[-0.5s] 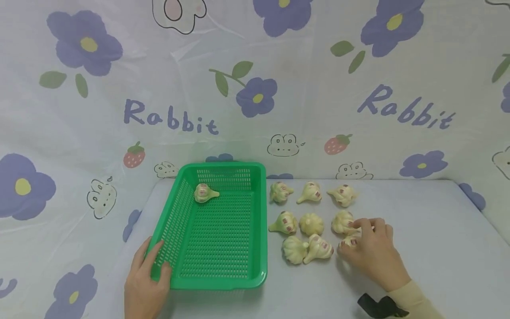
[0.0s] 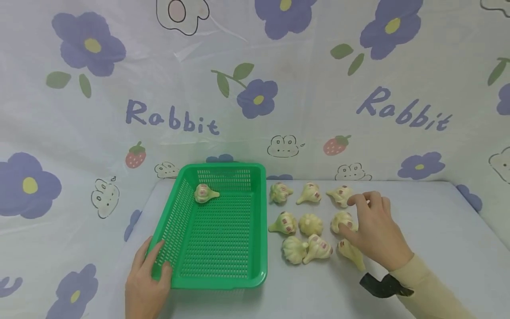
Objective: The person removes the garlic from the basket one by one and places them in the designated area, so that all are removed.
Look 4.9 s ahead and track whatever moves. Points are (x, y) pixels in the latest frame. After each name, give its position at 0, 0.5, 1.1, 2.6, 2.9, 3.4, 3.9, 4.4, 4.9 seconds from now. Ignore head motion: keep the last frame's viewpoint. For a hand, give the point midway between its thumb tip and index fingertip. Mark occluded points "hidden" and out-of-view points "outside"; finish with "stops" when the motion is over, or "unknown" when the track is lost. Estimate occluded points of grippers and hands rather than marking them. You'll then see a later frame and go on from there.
right hand: (342, 210) (324, 196) (297, 194) (228, 188) (219, 186) (208, 187) stops

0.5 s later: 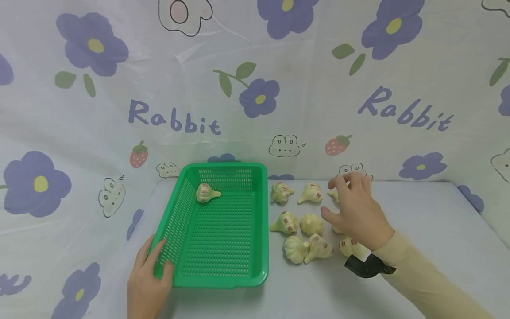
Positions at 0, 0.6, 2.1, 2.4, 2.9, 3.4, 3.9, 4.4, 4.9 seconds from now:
right hand: (326, 196) (298, 193) (229, 187) (221, 185) (209, 186) (206, 190) (207, 191) (208, 189) (203, 187)

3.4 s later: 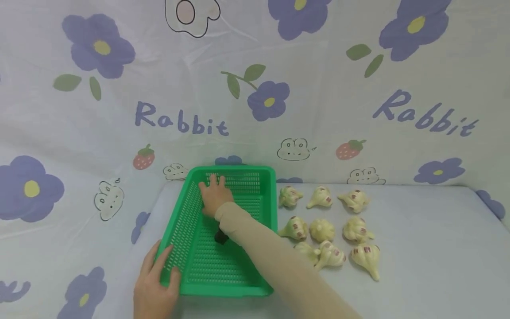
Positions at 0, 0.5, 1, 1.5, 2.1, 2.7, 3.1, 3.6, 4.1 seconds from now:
garlic bulb with purple marks: hidden hidden hidden (207, 195) (213, 191) (216, 194) (230, 199) (252, 212) (287, 221)
right hand: (212, 193) (213, 193) (214, 191) (209, 189) (217, 189) (222, 193) (234, 195) (253, 206) (285, 214)

